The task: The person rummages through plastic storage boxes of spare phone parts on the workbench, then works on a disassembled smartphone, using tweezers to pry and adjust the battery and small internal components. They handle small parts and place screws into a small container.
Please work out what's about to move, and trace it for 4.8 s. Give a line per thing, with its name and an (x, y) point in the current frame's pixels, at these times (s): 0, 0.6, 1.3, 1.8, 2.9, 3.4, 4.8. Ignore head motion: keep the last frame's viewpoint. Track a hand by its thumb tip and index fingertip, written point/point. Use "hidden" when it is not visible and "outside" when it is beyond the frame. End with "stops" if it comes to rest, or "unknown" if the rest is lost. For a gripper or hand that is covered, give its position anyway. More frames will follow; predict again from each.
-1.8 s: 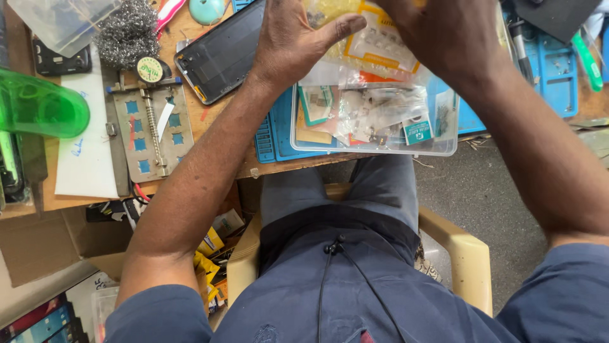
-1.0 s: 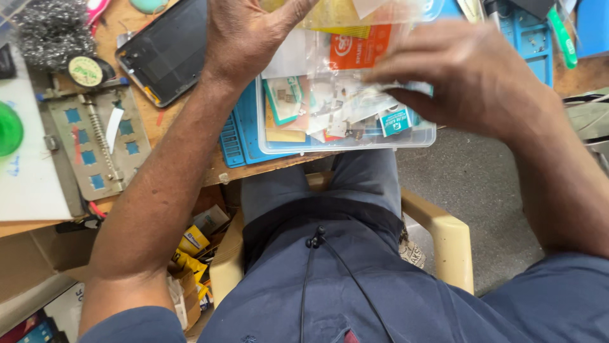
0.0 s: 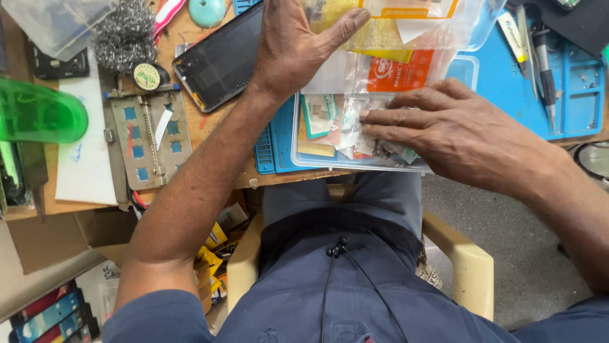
bunch of yellow and clear parts packets: (385, 29) (389, 27) (395, 15) (398, 0) (384, 2) outside outside
pinkish packet with orange edge and red logo: (333, 131) (333, 131) (333, 131) (367, 67) (408, 116) (410, 85) (417, 69)
teal barcode packet: (319, 114) (319, 114) (354, 86) (335, 58) (337, 117) stops
left hand: (358, 24)/outside (363, 20)/(347, 1) (369, 10)/(356, 8) (371, 8)/outside (365, 16)/outside (364, 18)/outside (362, 17)/outside
right hand: (416, 151)/(373, 128) (401, 142)/(370, 124) (371, 102)/(352, 80) (403, 67)/(394, 37) (433, 101)/(428, 99) (436, 93)/(432, 64) (436, 86)/(448, 47)

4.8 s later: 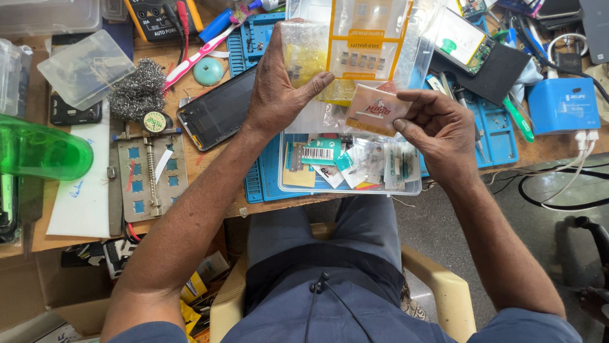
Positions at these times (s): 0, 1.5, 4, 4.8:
bunch of yellow and clear parts packets: (344, 57) (349, 80) (360, 91) (340, 80)
pinkish packet with orange edge and red logo: (377, 111) (316, 180) hidden hidden
tan-yellow card packet: (298, 175) hidden (286, 237) (385, 168)
left hand: (334, 79)/(306, 26) (333, 77)/(308, 47) (326, 73)/(310, 58) (322, 69)/(298, 48)
right hand: (396, 126)/(399, 98) (342, 185)/(324, 164) (309, 241)/(296, 232) (388, 152)/(384, 140)

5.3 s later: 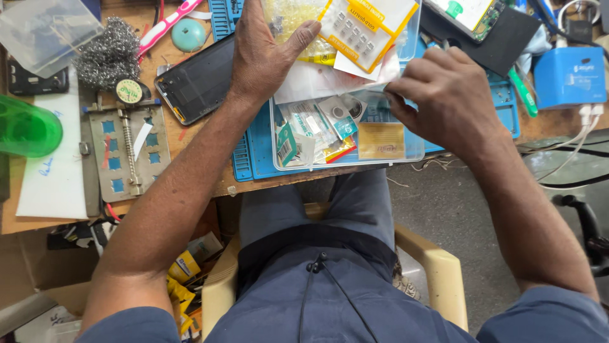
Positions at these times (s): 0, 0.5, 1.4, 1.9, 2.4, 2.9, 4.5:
bunch of yellow and clear parts packets: (335, 40) (326, 37) (330, 36) (320, 37) (316, 61) (353, 107) (342, 94)
left hand: (315, 29)/outside (317, 29)/outside (292, 20)/outside (264, 19)/outside (250, 18)/outside (254, 2)/outside (316, 176)/(318, 126)
right hand: (391, 96)/(397, 93) (403, 92)/(403, 88) (346, 88)/outside (331, 75)/outside (319, 72)/(313, 25) (293, 185)/(277, 128) (382, 173)/(402, 139)

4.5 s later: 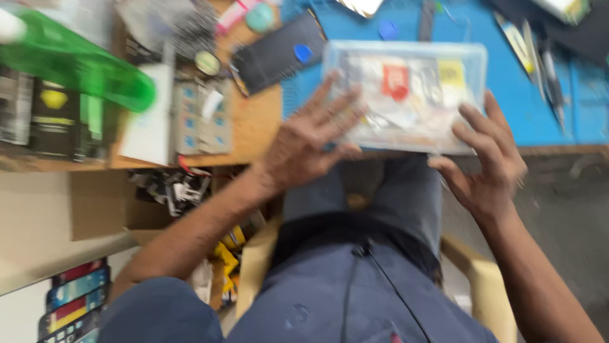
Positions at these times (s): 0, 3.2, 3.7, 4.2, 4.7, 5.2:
clear hinged box of parts packets: (403, 97) (402, 79) stops
left hand: (359, 157)/(367, 107) outside outside outside outside outside

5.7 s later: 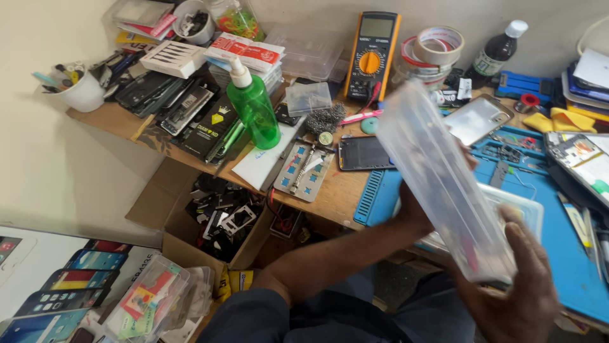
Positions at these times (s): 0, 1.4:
clear box with cables and red parts: (447, 181) outside
left hand: (431, 152)/(454, 136) outside
right hand: (455, 269)/(518, 239) outside

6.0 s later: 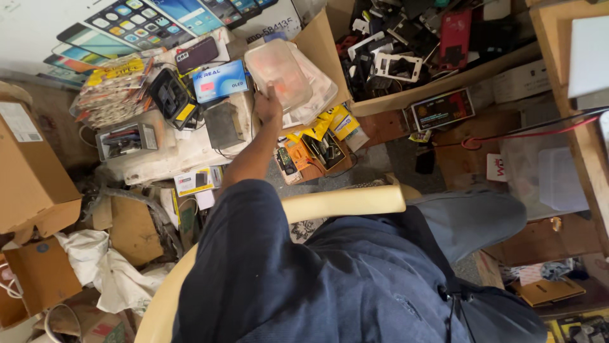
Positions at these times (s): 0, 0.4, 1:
translucent box with orange packets: (278, 74) (442, 83) outside
left hand: (271, 76)/(263, 85) (376, 74)/(393, 67) outside

